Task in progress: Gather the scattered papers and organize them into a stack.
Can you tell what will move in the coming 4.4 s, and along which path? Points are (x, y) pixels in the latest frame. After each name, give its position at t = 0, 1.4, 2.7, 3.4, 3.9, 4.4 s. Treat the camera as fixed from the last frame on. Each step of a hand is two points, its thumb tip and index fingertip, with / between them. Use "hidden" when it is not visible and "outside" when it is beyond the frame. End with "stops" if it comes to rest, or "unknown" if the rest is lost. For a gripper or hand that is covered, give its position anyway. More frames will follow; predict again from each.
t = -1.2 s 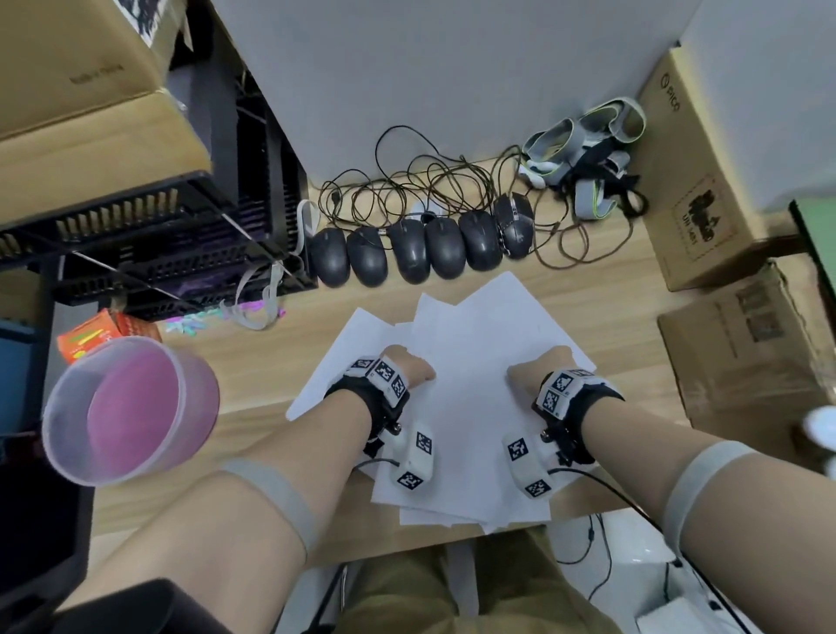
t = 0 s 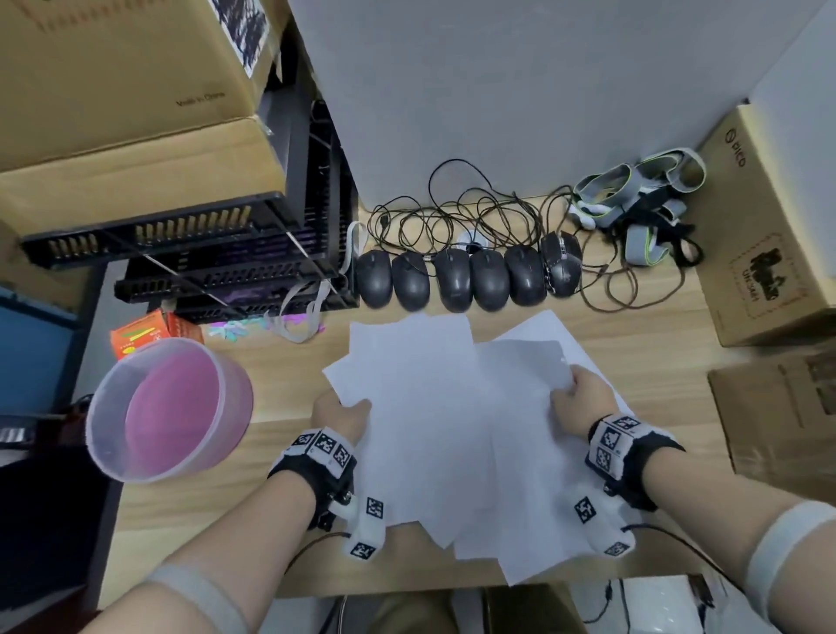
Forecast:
white paper sheets: (470, 438) (455, 452) (451, 446) (427, 425) (444, 435) (425, 429)
left hand: (363, 404)/(364, 400) (326, 421)/(331, 410) (361, 416)/(366, 404) (350, 391)/(359, 398) (376, 344)/(393, 369) (366, 406)/(371, 398)
right hand: (565, 394)/(560, 394) (557, 418)/(606, 379) (554, 415)/(556, 399) (586, 275)/(591, 261) (478, 368)/(495, 355) (565, 262)/(549, 244)

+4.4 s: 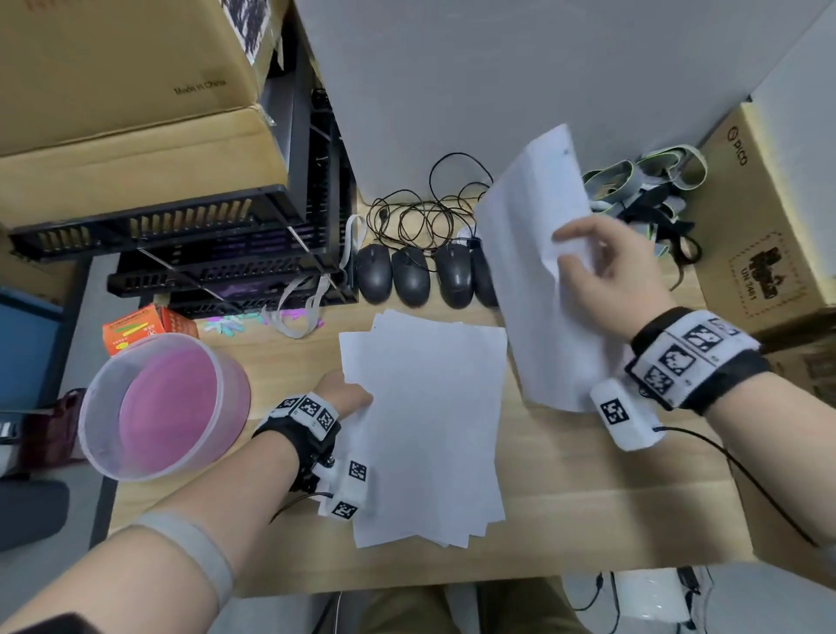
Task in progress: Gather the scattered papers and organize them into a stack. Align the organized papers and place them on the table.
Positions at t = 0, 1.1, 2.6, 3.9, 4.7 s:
white paper sheets: (428, 426) (469, 386) (500, 320) (491, 323) (505, 374)
left hand: (367, 402)/(371, 394) (423, 384)/(430, 362) (440, 332)/(446, 315) (430, 364)/(425, 389) (459, 423)/(466, 444)
right hand: (571, 260)/(556, 242) (509, 380)/(524, 355) (555, 336)/(558, 312) (541, 364)/(536, 350) (557, 413)/(550, 389)

